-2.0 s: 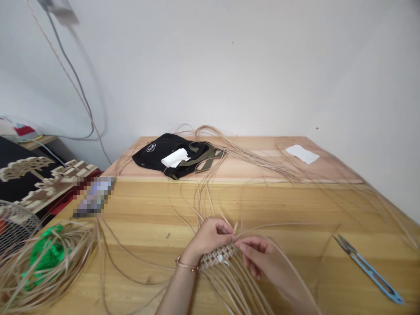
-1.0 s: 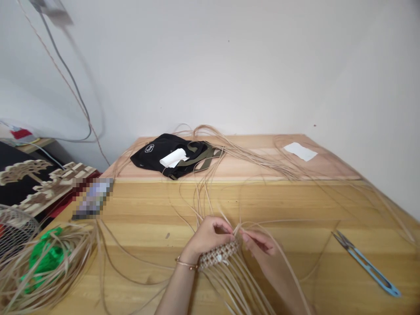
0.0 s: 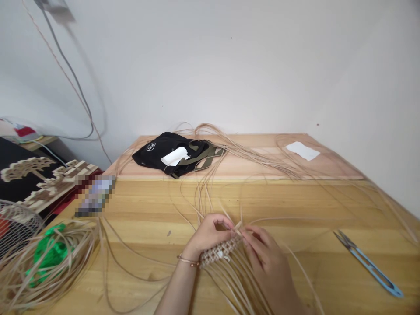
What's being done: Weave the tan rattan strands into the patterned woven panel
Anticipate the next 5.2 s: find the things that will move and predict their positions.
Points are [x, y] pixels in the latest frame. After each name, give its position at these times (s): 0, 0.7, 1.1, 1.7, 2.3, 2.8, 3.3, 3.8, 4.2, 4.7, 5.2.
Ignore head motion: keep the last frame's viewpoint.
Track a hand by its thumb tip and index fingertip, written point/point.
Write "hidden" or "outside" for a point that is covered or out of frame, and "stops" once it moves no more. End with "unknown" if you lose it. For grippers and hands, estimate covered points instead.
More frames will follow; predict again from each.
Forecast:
left hand: [235, 234]/[235, 231] [237, 235]/[236, 229] [237, 235]/[237, 232] [235, 238]/[238, 235] [237, 236]/[239, 234] [236, 240]/[240, 237] [236, 240]/[238, 236] [238, 238]/[234, 232] [239, 239]/[236, 231] [234, 218]/[233, 224] [230, 221]/[232, 226]
right hand: [250, 242]/[238, 232] [245, 234]/[246, 246] [242, 229]/[242, 239] [240, 231]/[239, 233] [254, 223]/[235, 219] [254, 222]/[239, 224] [197, 180]/[197, 157] [247, 209]/[247, 222] [241, 227]/[240, 234] [241, 232]/[236, 231] [244, 233]/[237, 222]

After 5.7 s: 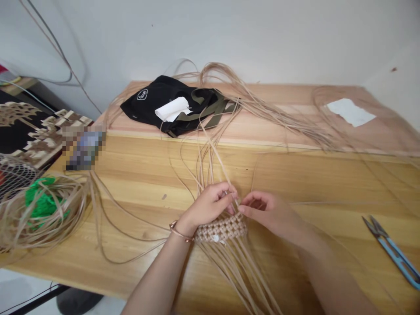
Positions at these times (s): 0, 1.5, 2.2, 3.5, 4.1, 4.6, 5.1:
left hand: [238, 195]/[237, 200] [238, 196]/[238, 199] [239, 195]/[238, 199] [238, 195]/[237, 198] [244, 207]/[239, 211] [239, 198]/[236, 204] [237, 197]/[236, 202]
right hand: [240, 207]/[242, 210] [237, 211]/[245, 214] [239, 208]/[251, 211] [241, 212]/[244, 215] [241, 212]/[243, 217] [249, 215]/[239, 213] [241, 209]/[241, 214]

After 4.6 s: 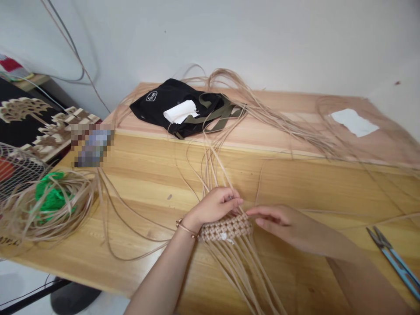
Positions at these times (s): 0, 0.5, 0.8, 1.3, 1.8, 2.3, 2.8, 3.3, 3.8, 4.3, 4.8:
woven rattan panel with loose strands: [225, 229] [225, 229] [223, 228] [225, 236] [233, 234] [234, 237] [240, 242] [233, 240] [230, 244] [229, 240] [229, 240]
left hand: [244, 202]/[241, 207] [243, 200]/[240, 205] [241, 198]/[238, 204] [250, 207]/[242, 217] [253, 213]/[246, 216] [252, 215]/[244, 200] [260, 225]/[251, 225] [257, 228]/[251, 223] [259, 231]/[250, 222] [254, 224]/[248, 218] [249, 223]/[249, 219]
right hand: [255, 218]/[243, 216] [246, 212]/[245, 218] [248, 214]/[247, 223] [254, 221]/[254, 226] [250, 220]/[251, 225] [257, 224]/[255, 222] [253, 222]/[253, 222] [286, 225]/[276, 226] [280, 230]/[268, 224] [258, 237]/[257, 247] [260, 223]/[258, 221]

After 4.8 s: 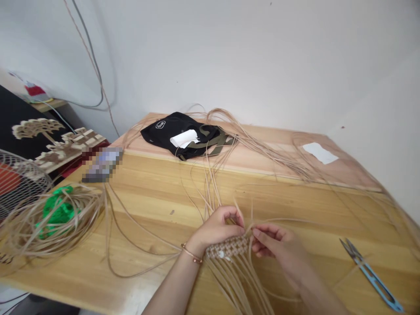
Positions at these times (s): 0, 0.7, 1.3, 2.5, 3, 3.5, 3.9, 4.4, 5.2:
woven rattan panel with loose strands: [228, 248] [224, 249] [229, 250] [233, 254] [226, 252] stops
left hand: [243, 231]/[244, 228] [182, 180]/[214, 173] [240, 219]/[239, 225] [247, 244]/[253, 249] [245, 243]/[253, 246] [242, 246]/[250, 225] [243, 244]/[250, 225] [242, 243]/[251, 225] [243, 242]/[245, 235]
right hand: [252, 230]/[251, 231] [250, 226]/[249, 226] [254, 227]/[252, 222] [258, 228]/[242, 220] [251, 230]/[246, 231] [256, 226]/[249, 227] [264, 218]/[256, 216] [265, 224]/[264, 223] [250, 222]/[247, 226]

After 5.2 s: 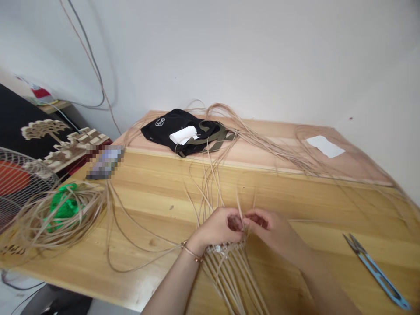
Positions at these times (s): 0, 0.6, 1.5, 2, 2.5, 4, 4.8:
left hand: [241, 237]/[243, 230] [245, 232]/[247, 227] [245, 239]/[244, 235] [248, 233]/[247, 226] [248, 234]/[248, 229] [250, 236]/[247, 232] [250, 246]/[250, 241]
right hand: [247, 217]/[245, 221] [249, 226]/[242, 218] [254, 227]/[240, 219] [249, 243]/[246, 238] [249, 227]/[248, 233] [250, 230]/[251, 228] [246, 231]/[246, 229]

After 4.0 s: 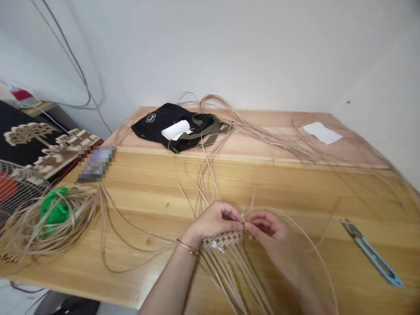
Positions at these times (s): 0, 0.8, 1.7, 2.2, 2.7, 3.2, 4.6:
woven rattan panel with loose strands: [221, 240] [222, 245] [222, 247] [222, 245] [222, 243] [223, 242] [226, 253]
left hand: [247, 229]/[244, 225] [248, 239]/[247, 234] [247, 242]/[245, 237] [246, 239]/[246, 235] [244, 234]/[245, 234] [245, 230]/[245, 232] [250, 245]/[251, 240]
right hand: [246, 223]/[249, 220] [242, 224]/[243, 222] [243, 233]/[246, 229] [244, 230]/[248, 227] [243, 220]/[248, 222] [240, 217]/[249, 223] [264, 209]/[254, 184]

